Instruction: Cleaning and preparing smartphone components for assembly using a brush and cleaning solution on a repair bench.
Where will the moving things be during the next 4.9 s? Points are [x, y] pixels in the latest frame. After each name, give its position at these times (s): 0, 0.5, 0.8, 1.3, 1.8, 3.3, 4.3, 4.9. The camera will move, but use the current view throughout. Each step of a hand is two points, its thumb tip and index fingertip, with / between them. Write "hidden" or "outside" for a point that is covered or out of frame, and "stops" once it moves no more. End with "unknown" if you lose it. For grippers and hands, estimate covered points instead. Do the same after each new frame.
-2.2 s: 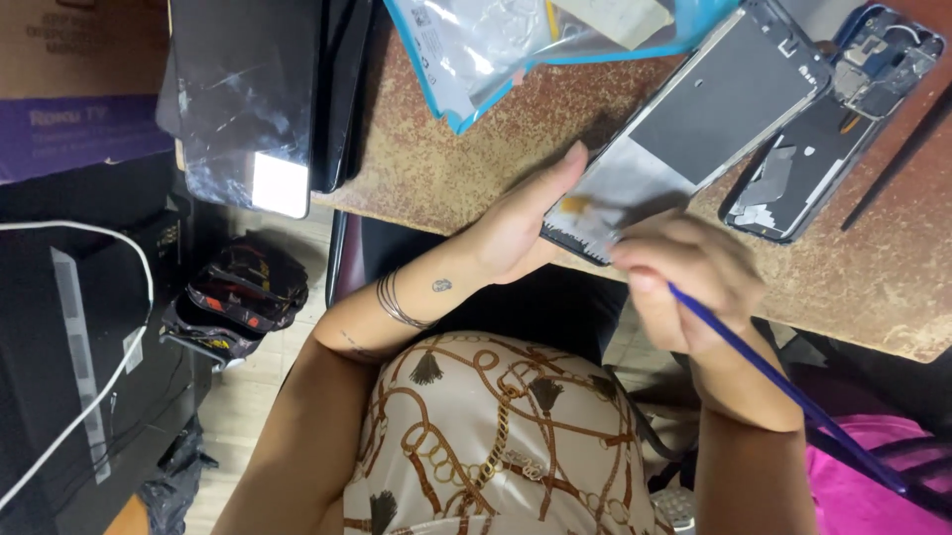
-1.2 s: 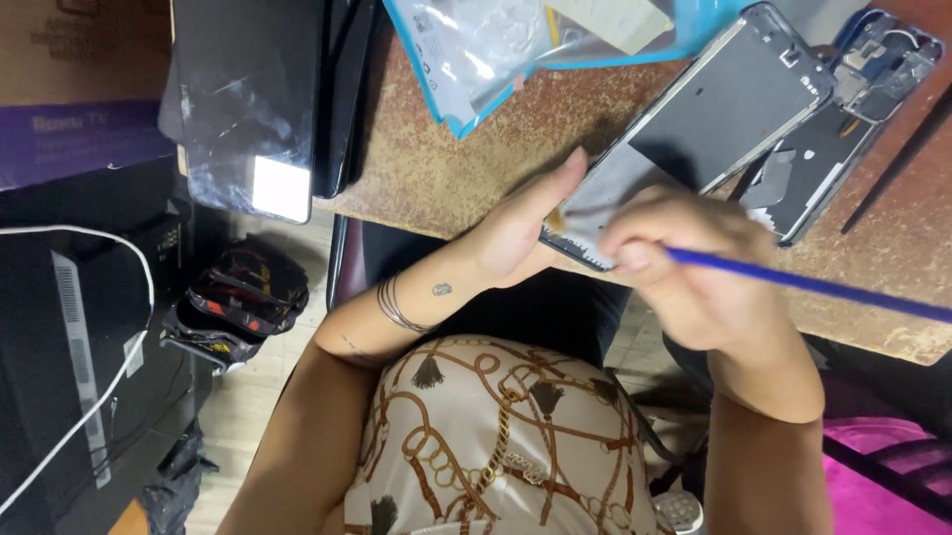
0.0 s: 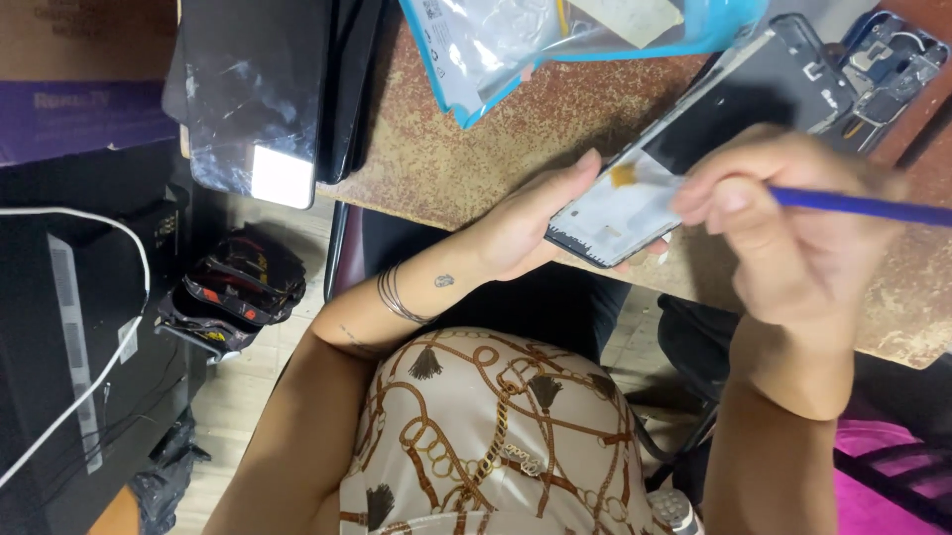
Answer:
gray and black phone frame: [699, 138] [710, 148] [705, 146] [705, 145] [706, 142] [728, 162] [728, 149] [729, 173]
blue-handled brush: [840, 205] [802, 243] [776, 295] [768, 311] [750, 330] [715, 412] [765, 460] [894, 328]
left hand: [592, 158]/[656, 190] [597, 162]/[638, 202] [588, 160]/[610, 210] [591, 157]/[622, 204] [591, 154]/[631, 196] [574, 200]/[641, 175] [569, 188]/[656, 165] [595, 193]/[663, 205]
right hand: [716, 182]/[681, 196] [635, 214]/[620, 218] [612, 240]/[597, 238] [609, 247]/[596, 243] [615, 256]/[604, 252] [642, 345]/[630, 300] [682, 361]/[644, 332] [786, 278]/[727, 257]

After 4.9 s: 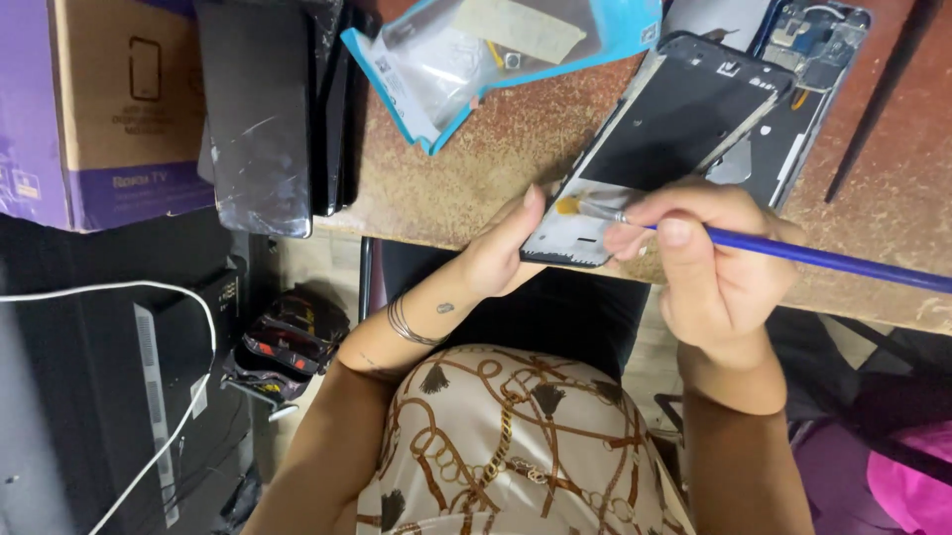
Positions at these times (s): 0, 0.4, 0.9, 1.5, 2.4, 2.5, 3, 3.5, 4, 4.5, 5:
gray and black phone frame: [654, 152] [666, 157] [646, 141] [634, 136] [630, 128] [628, 129] [621, 123] [616, 129] [626, 121] [631, 132] [633, 129]
blue-handled brush: [781, 250] [781, 267] [698, 274] [695, 292] [652, 317] [697, 274] [698, 273] [666, 342] [651, 343] [716, 234] [727, 222]
left hand: [539, 188]/[607, 191] [551, 190]/[613, 198] [540, 170]/[597, 182] [535, 160]/[594, 171] [534, 156]/[597, 166] [534, 158]/[600, 166] [527, 157]/[594, 162] [523, 157]/[601, 163] [530, 150]/[607, 162] [533, 169]/[596, 179] [529, 167]/[595, 177]
right hand: [673, 219]/[638, 215] [650, 225]/[625, 223] [576, 233]/[563, 226] [561, 233]/[554, 232] [564, 239]/[556, 245] [578, 229]/[563, 226] [601, 229]/[582, 221] [566, 280]/[551, 272] [573, 282]/[561, 277] [634, 212]/[600, 215] [624, 193]/[598, 200]

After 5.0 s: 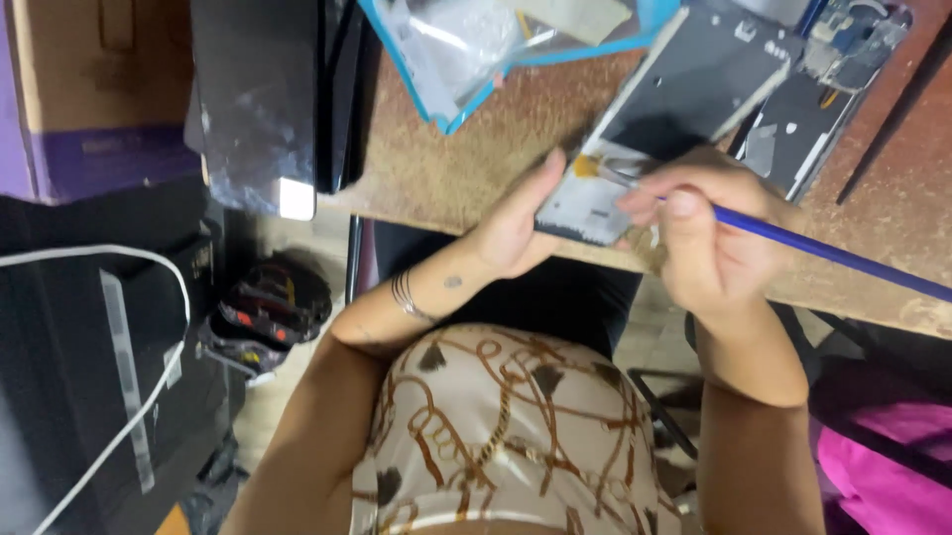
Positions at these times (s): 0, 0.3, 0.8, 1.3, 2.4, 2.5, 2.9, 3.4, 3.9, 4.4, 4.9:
gray and black phone frame: [669, 123] [647, 130] [637, 129] [641, 126] [653, 134] [658, 128] [645, 117] [636, 110] [639, 110] [654, 123] [661, 131]
blue-handled brush: [781, 235] [773, 262] [732, 281] [709, 288] [780, 211] [829, 178] [660, 304] [666, 326] [673, 323] [737, 212] [692, 213]
left hand: [556, 156]/[623, 171] [552, 153]/[619, 160] [547, 137]/[626, 144] [547, 148]/[613, 149] [550, 157]/[621, 159] [556, 160]/[628, 159] [544, 144]/[616, 152] [534, 136]/[626, 151] [541, 140]/[632, 152] [544, 145]/[618, 156] [547, 147]/[614, 171]
right hand: [674, 198]/[638, 200] [639, 203]/[610, 203] [621, 225]/[596, 224] [601, 239]/[583, 243] [617, 212]/[608, 207] [651, 194]/[655, 173] [598, 258]/[604, 227] [582, 280]/[579, 258] [595, 272]/[584, 256] [614, 209]/[598, 211] [580, 217]/[571, 217]

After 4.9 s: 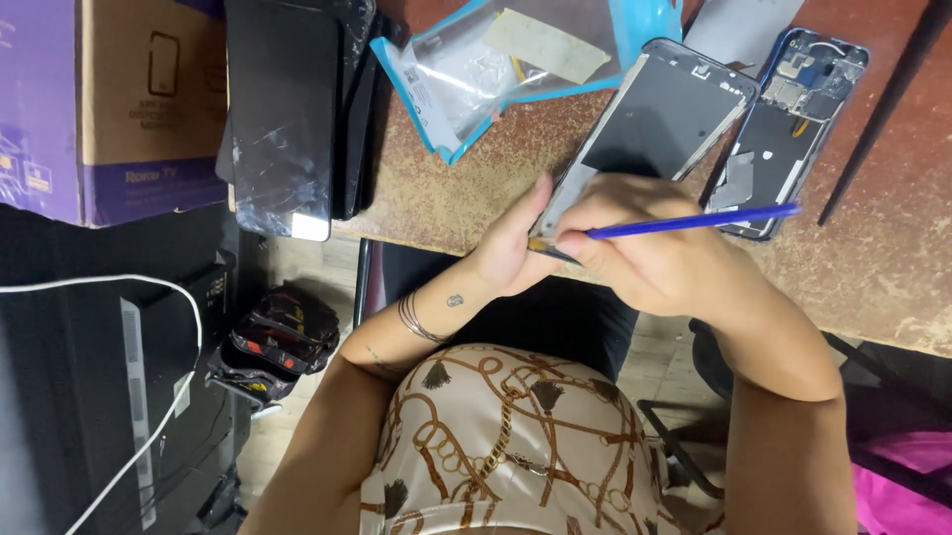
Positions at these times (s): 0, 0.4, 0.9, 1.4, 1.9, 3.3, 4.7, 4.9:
gray and black phone frame: [643, 155] [645, 149] [647, 149] [646, 150] [607, 134] [515, 149] [596, 232] [597, 230]
blue-handled brush: [666, 224] [681, 207] [656, 234] [663, 236] [643, 358] [704, 329] [717, 340] [694, 327]
left hand: [539, 171]/[601, 191] [538, 172]/[602, 203] [540, 164]/[612, 197] [539, 167]/[606, 193] [519, 194]/[585, 170] [503, 232]/[554, 125] [558, 185]/[602, 177] [564, 189]/[603, 169]
right hand: [566, 230]/[559, 231] [573, 220]/[565, 220] [564, 233]/[556, 232] [567, 232]/[560, 229] [595, 307]/[582, 287] [653, 263]/[631, 245] [633, 265]/[621, 269] [628, 261]/[614, 258]

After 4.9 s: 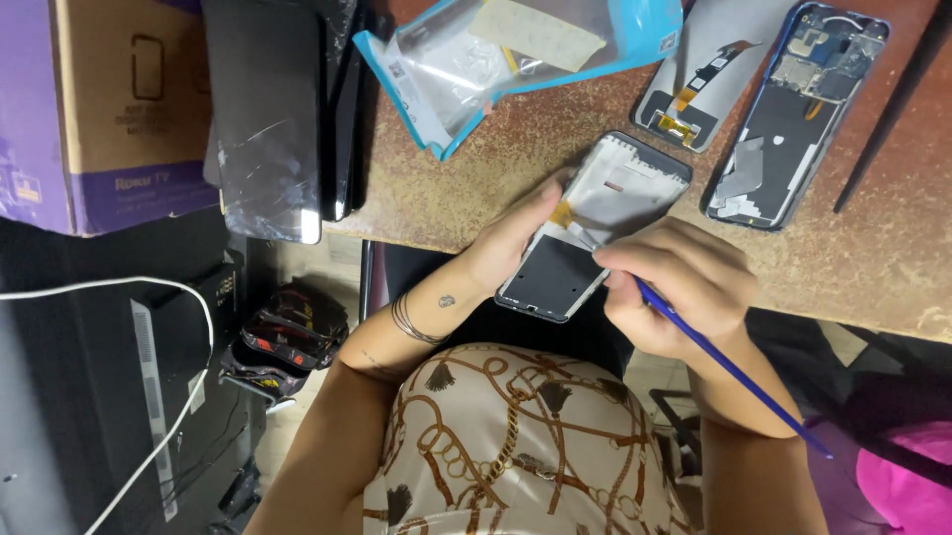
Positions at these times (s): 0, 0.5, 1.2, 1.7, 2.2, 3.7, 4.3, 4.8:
gray and black phone frame: [593, 226] [594, 224] [597, 223] [594, 222] [594, 221] [589, 205] [588, 211] [585, 203]
blue-handled brush: [689, 331] [685, 333] [683, 326] [680, 332] [676, 339] [613, 312] [635, 312] [611, 346]
left hand: [557, 184]/[600, 162] [555, 184]/[593, 176] [554, 184]/[586, 171] [559, 185]/[586, 161] [562, 181]/[589, 158] [546, 177]/[583, 153] [546, 181]/[580, 157] [547, 174]/[598, 152]
right hand: [618, 263]/[605, 258] [613, 264]/[602, 256] [617, 260]/[605, 251] [620, 243]/[593, 256] [613, 248]/[586, 254] [578, 243]/[558, 231] [592, 230]/[573, 227] [578, 258]/[557, 257]

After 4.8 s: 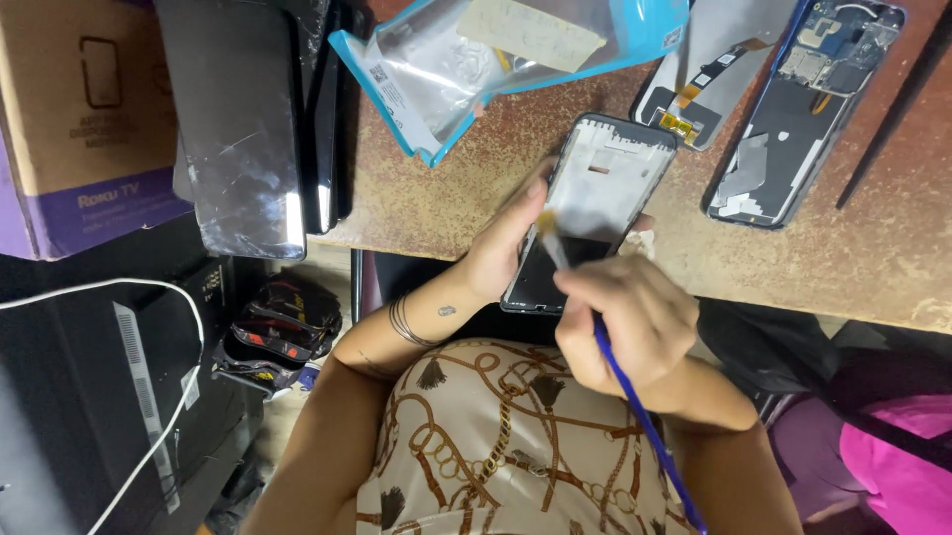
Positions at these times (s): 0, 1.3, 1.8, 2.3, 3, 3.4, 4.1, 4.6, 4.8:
gray and black phone frame: [588, 214] [591, 236] [594, 237] [597, 240] [590, 211] [592, 216] stops
blue-handled brush: [620, 374] [715, 362] [770, 338] [769, 309] [590, 365] [622, 351] [631, 372] [666, 352] [617, 390]
left hand: [548, 184]/[600, 158] [570, 186]/[608, 161] [565, 197]/[602, 197] [571, 200]/[609, 210] [537, 182]/[572, 155] [548, 188]/[589, 163] [547, 197]/[591, 176] [543, 192]/[588, 172] [547, 191]/[596, 177]
right hand: [584, 282]/[561, 278] [605, 274]/[595, 263] [653, 241]/[640, 242] [684, 212]/[670, 211] [549, 295]/[548, 272] [565, 273]/[562, 251] [565, 284]/[560, 267] [592, 257]/[583, 239] [558, 290]/[551, 275]

